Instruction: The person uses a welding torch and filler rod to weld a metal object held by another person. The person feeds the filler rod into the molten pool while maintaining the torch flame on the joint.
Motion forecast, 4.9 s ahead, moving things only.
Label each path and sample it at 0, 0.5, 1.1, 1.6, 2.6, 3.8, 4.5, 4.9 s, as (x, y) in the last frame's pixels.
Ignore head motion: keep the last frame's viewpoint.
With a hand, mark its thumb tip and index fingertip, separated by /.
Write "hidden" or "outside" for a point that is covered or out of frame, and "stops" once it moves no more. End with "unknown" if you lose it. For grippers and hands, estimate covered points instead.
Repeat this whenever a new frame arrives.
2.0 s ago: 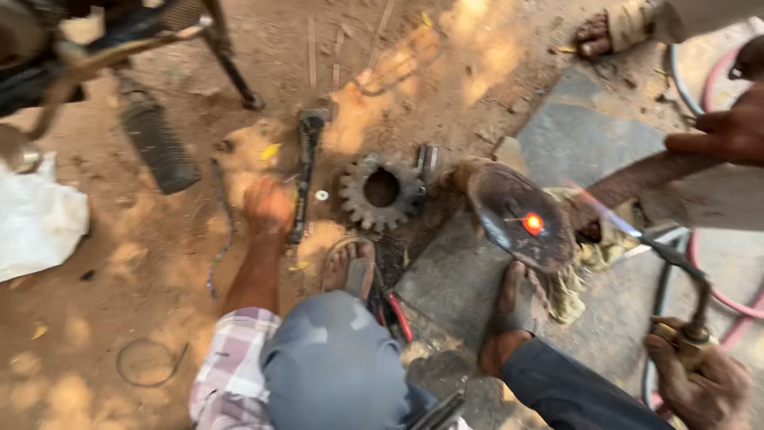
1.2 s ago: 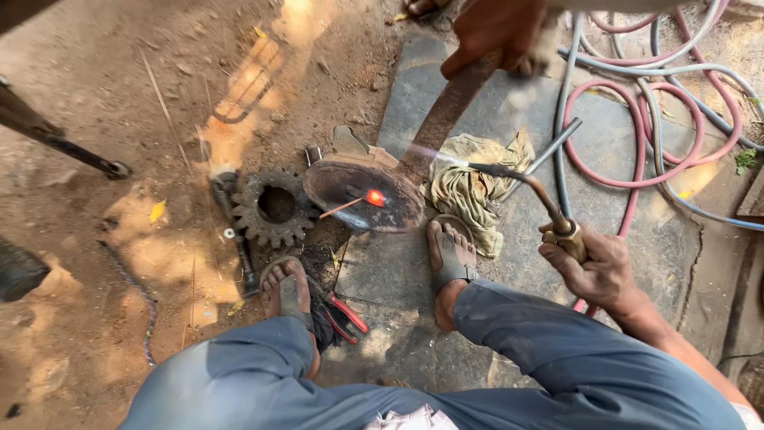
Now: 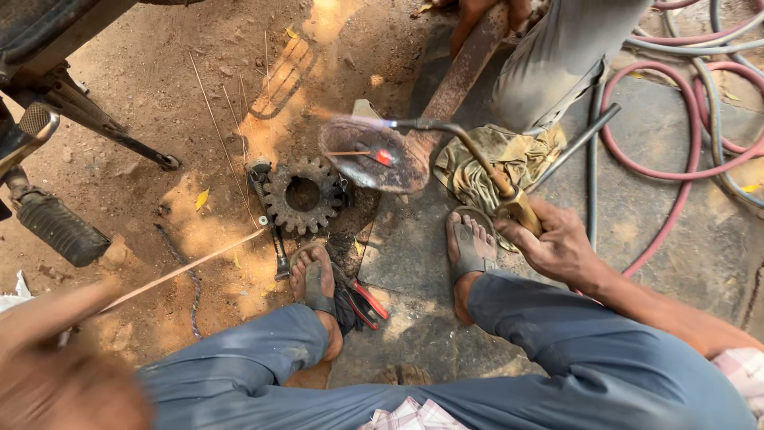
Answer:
brass gas welding torch: (506, 191) (499, 199) (483, 205) (484, 209) (487, 209) (516, 207) stops
long thin filler rod: (101, 311) (157, 272) (181, 271) (182, 267) (182, 274) (218, 248) (211, 243) (213, 240)
left hand: (279, 239)/(247, 220) (236, 234)/(194, 235) (257, 226)/(227, 231) (255, 226)/(231, 231) (260, 231)/(231, 230) (258, 224)/(226, 224) (249, 219)/(224, 219) (248, 217)/(227, 217)
right hand: (509, 225)/(503, 213) (506, 235)/(508, 223) (490, 237)/(491, 225) (492, 240)/(491, 227) (494, 241)/(493, 230) (524, 240)/(526, 224) (516, 239)/(523, 230) (517, 240)/(526, 233)

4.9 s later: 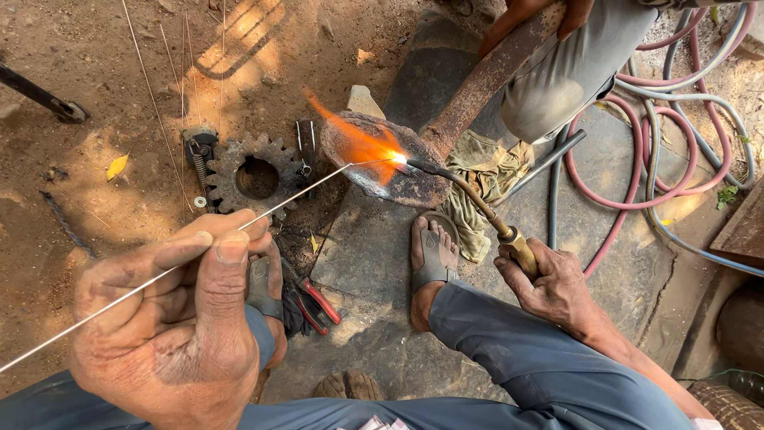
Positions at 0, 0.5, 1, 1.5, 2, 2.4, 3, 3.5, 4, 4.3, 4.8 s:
long thin filler rod: (172, 270) (173, 262) (169, 260) (161, 265) (162, 266) (158, 273) (150, 275) stops
left hand: (230, 238)/(197, 236) (220, 224)/(191, 228) (214, 225)/(184, 229) (215, 231)/(183, 233) (216, 232)/(190, 230) (218, 238)/(193, 239) (219, 235)/(194, 238) (224, 233)/(209, 242) stops

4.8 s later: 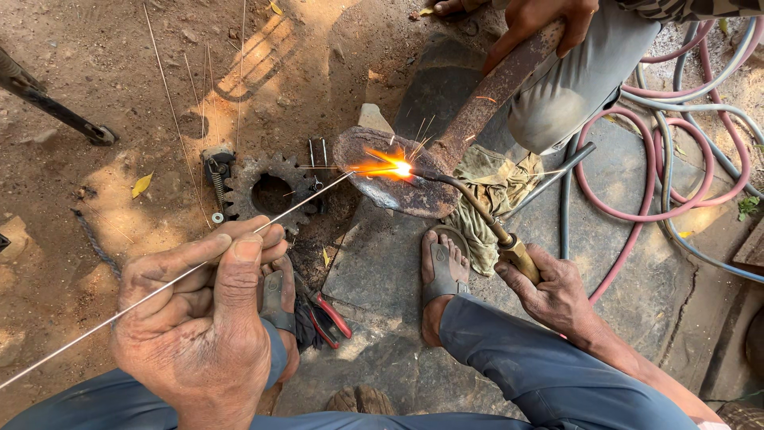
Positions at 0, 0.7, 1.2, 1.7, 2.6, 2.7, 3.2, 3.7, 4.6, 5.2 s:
left hand: (244, 239)/(228, 246) (246, 239)/(225, 243) (249, 238)/(229, 246) (250, 238)/(232, 242) (251, 242)/(231, 249) (251, 240)/(232, 245) (254, 239)/(231, 241) (257, 236)/(236, 244) stops

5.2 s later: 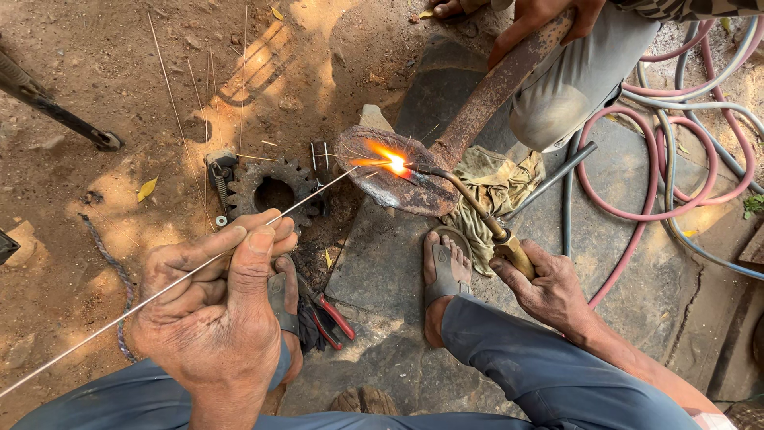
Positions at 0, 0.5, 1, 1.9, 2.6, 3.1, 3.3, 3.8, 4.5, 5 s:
left hand: (260, 230)/(239, 232) (264, 232)/(241, 229) (266, 233)/(245, 232) (265, 230)/(244, 232) (268, 228)/(245, 229) (271, 227)/(249, 232) (274, 226)/(250, 234) (274, 226)/(255, 229) (278, 226)/(273, 233) (280, 225)/(266, 231)

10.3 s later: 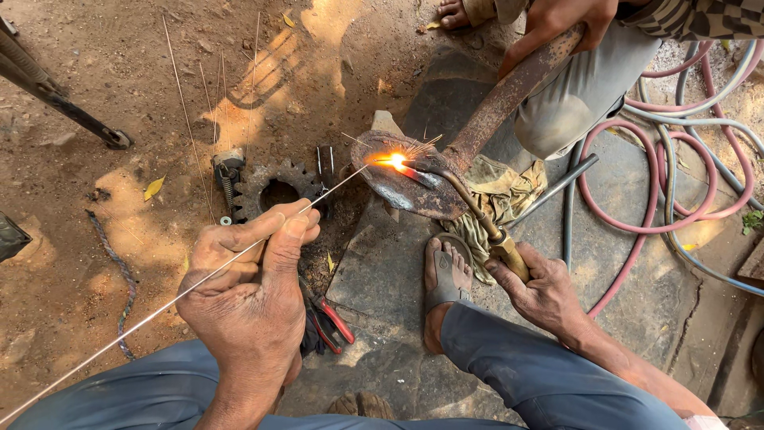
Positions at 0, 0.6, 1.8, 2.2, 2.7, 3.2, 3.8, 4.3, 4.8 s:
brass gas welding torch: (494, 233) (497, 234) (499, 236) (499, 235) (496, 232) (559, 241) (530, 254) (534, 248) (537, 225)
long thin filler rod: (189, 290) (193, 289) (188, 296) (190, 297) (194, 299) (207, 273) (225, 323) (205, 348) (187, 349)
left hand: (296, 219)/(283, 225) (297, 222)/(279, 226) (299, 226)/(284, 227) (297, 227)/(280, 232) (300, 226)/(279, 231) (267, 247)/(234, 248) (297, 282)/(278, 280) (303, 276)/(288, 275) (312, 256)/(297, 255)
right hand: (491, 268)/(497, 258) (493, 268)/(499, 260) (497, 268)/(504, 256) (497, 267)/(505, 258) (495, 267)/(503, 256) (531, 276)/(540, 263) (521, 287)/(528, 272) (543, 285)/(556, 264) (535, 270)/(548, 257)

